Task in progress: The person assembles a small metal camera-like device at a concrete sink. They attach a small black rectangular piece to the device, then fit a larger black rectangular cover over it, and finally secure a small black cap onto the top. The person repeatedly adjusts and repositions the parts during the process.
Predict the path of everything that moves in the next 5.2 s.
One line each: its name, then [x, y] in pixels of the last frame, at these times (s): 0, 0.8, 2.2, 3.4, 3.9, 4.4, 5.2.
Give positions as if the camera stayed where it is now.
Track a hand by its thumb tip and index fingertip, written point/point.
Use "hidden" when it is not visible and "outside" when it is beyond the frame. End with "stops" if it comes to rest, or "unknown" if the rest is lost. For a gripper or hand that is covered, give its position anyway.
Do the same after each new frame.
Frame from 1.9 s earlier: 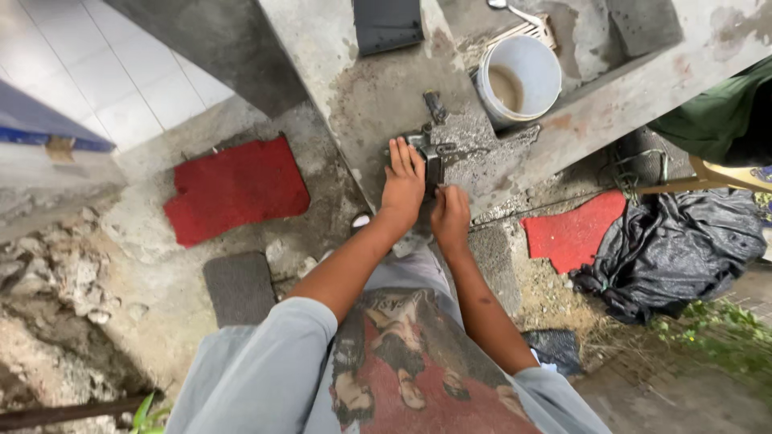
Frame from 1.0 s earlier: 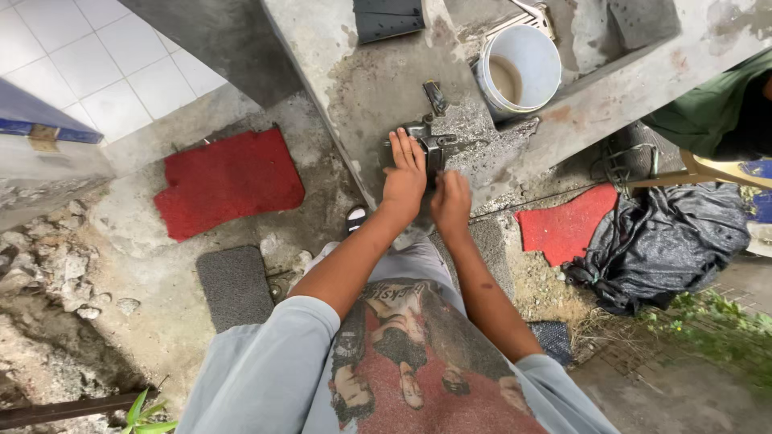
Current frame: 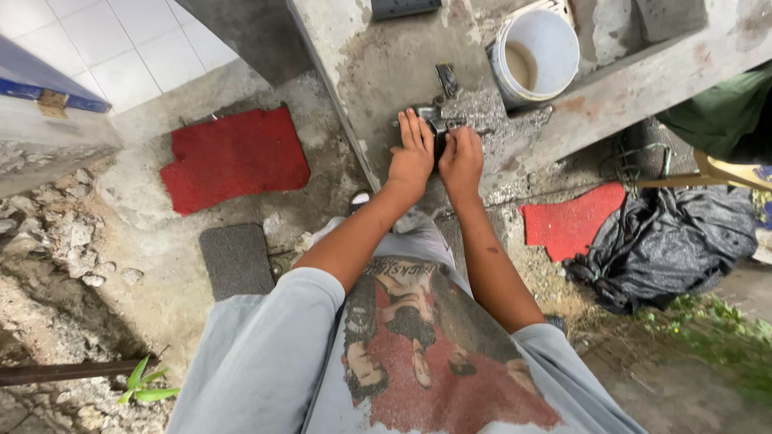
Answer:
small folded black sandpaper piece: [449, 133] [445, 136] [448, 175] [452, 171] [446, 177] [460, 131] [435, 111]
left hand: [407, 149]/[419, 114] [405, 151]/[416, 118] [408, 177]/[414, 118] [247, 420]/[241, 413] unknown
right hand: [449, 135]/[449, 137] [449, 142]/[447, 140] [444, 172]/[449, 170] [457, 168]/[458, 165] [449, 174]/[452, 172] [451, 135]/[456, 123] [433, 116]/[442, 113]

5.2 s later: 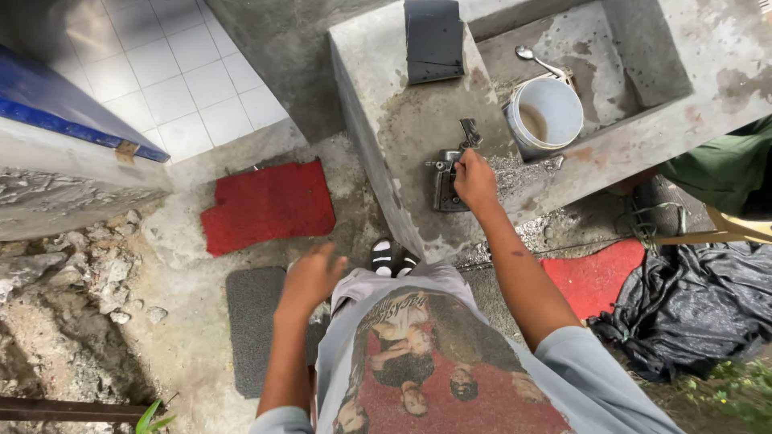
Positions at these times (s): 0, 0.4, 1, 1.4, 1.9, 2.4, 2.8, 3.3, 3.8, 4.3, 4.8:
dark metal camera-like housing: [450, 182] [450, 182] [443, 177] [441, 174] [443, 179] [444, 183] [442, 180] stops
left hand: [340, 258]/[329, 247] [419, 223]/[407, 185] [433, 200]/[427, 157] [431, 192]/[428, 151] [433, 181]/[431, 145] [433, 200]/[428, 147] stops
right hand: [457, 163]/[465, 160] [454, 169]/[459, 165] [448, 161]/[452, 159] [443, 164]/[446, 158] [445, 157]/[450, 153] [443, 161]/[446, 152] [446, 155]/[448, 148] [440, 162]/[446, 156] stops

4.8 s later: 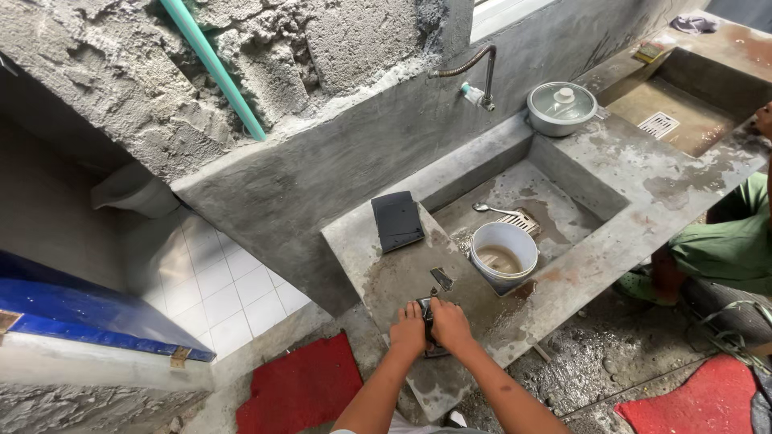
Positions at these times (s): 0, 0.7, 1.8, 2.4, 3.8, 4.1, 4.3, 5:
small folded black sandpaper piece: hidden hidden hidden hidden hidden hidden [532, 397] [477, 364]
left hand: [433, 350]/[415, 297] [437, 348]/[417, 295] [435, 347]/[417, 298] [436, 349]/[416, 300] [445, 353]/[433, 310] [454, 351]/[440, 331] [442, 352]/[437, 344] [470, 353]/[477, 363]
right hand: [431, 310]/[430, 301] [432, 308]/[433, 303] [435, 314]/[433, 300] [434, 314]/[434, 306] [556, 426]/outside [551, 430]/outside [535, 387]/[532, 386] [487, 374]/[488, 357]

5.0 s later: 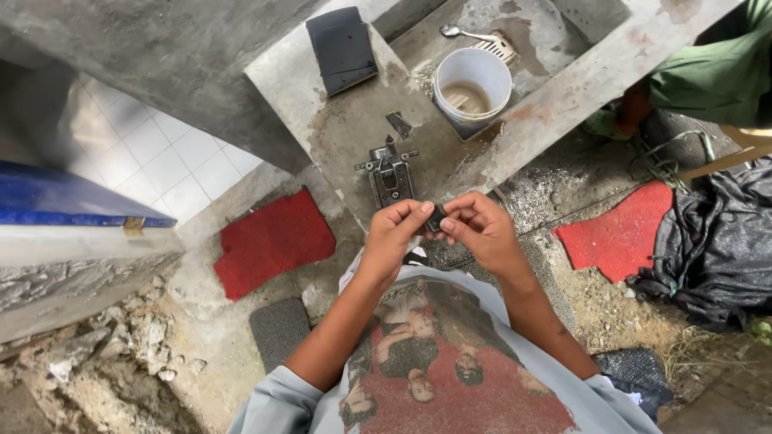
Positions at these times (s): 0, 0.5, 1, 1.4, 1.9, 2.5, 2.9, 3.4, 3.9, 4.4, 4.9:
small folded black sandpaper piece: [434, 217] [429, 219] [436, 217] [425, 221] [404, 218] [396, 232] [398, 239] [413, 243] [422, 246] [417, 252] [413, 252]
left hand: [428, 207]/[435, 216] [421, 205]/[434, 217] [429, 227]/[425, 226] [417, 225]/[419, 226] [402, 235]/[399, 223] [390, 251]/[384, 229] [397, 258]/[389, 235] [398, 244]/[402, 233] [411, 245]/[418, 239] [402, 248]/[413, 241] [400, 250]/[410, 239]
right hand: [445, 225]/[446, 209] [436, 230]/[437, 207] [450, 216]/[444, 212] [438, 221]/[441, 211] [417, 238]/[413, 221] [406, 247]/[403, 246] [409, 250]/[403, 251] [430, 245]/[425, 245] [435, 251]/[432, 241] [431, 258]/[422, 244] [426, 262]/[419, 243]

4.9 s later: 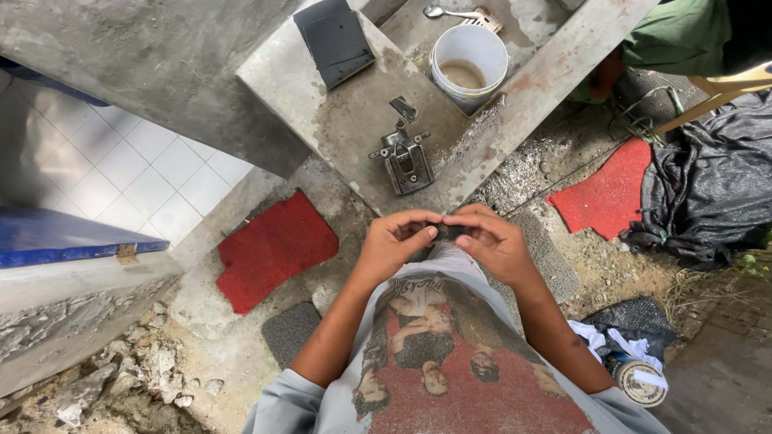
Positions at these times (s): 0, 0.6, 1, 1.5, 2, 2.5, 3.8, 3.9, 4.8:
small folded black sandpaper piece: [444, 230] [450, 223] [458, 219] [433, 167] [415, 150] [418, 152] [418, 158] [412, 153] [411, 152]
left hand: [432, 231]/[438, 219] [444, 228]/[444, 219] [452, 230]/[451, 226] [430, 227]/[425, 229] [392, 243]/[388, 247] [402, 204]/[391, 191] [417, 193]/[397, 151] stops
right hand: [459, 238]/[450, 220] [455, 235]/[454, 216] [463, 222]/[459, 214] [432, 176]/[431, 164] [415, 164]/[412, 150] [421, 168]/[414, 149] [424, 176]/[414, 154] stops

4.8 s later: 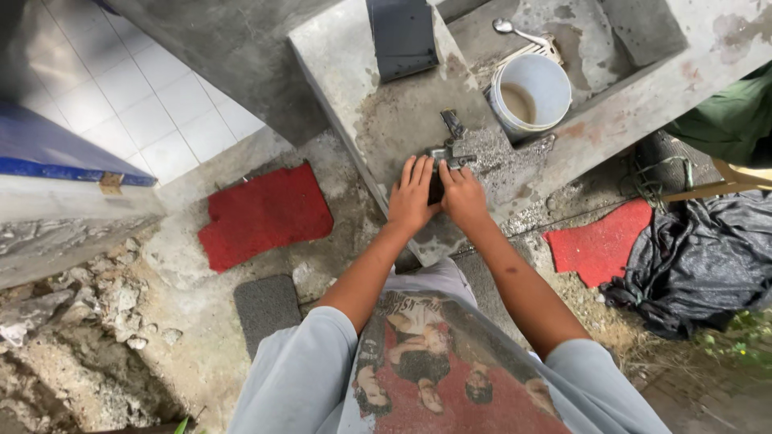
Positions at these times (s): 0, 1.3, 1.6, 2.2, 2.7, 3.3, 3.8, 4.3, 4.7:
small folded black sandpaper piece: [443, 165] [440, 167] [440, 165] [439, 163] [456, 187] [430, 165] stops
left hand: [440, 208]/[429, 158] [436, 207]/[426, 155] [435, 207]/[425, 155] [436, 207]/[427, 155] [438, 209]/[424, 154] [420, 183]/[417, 148] stops
right hand: [448, 197]/[445, 164] [446, 196]/[442, 165] [445, 195]/[441, 164] [449, 192]/[442, 164] [461, 197]/[454, 178] [427, 176]/[429, 162] stops

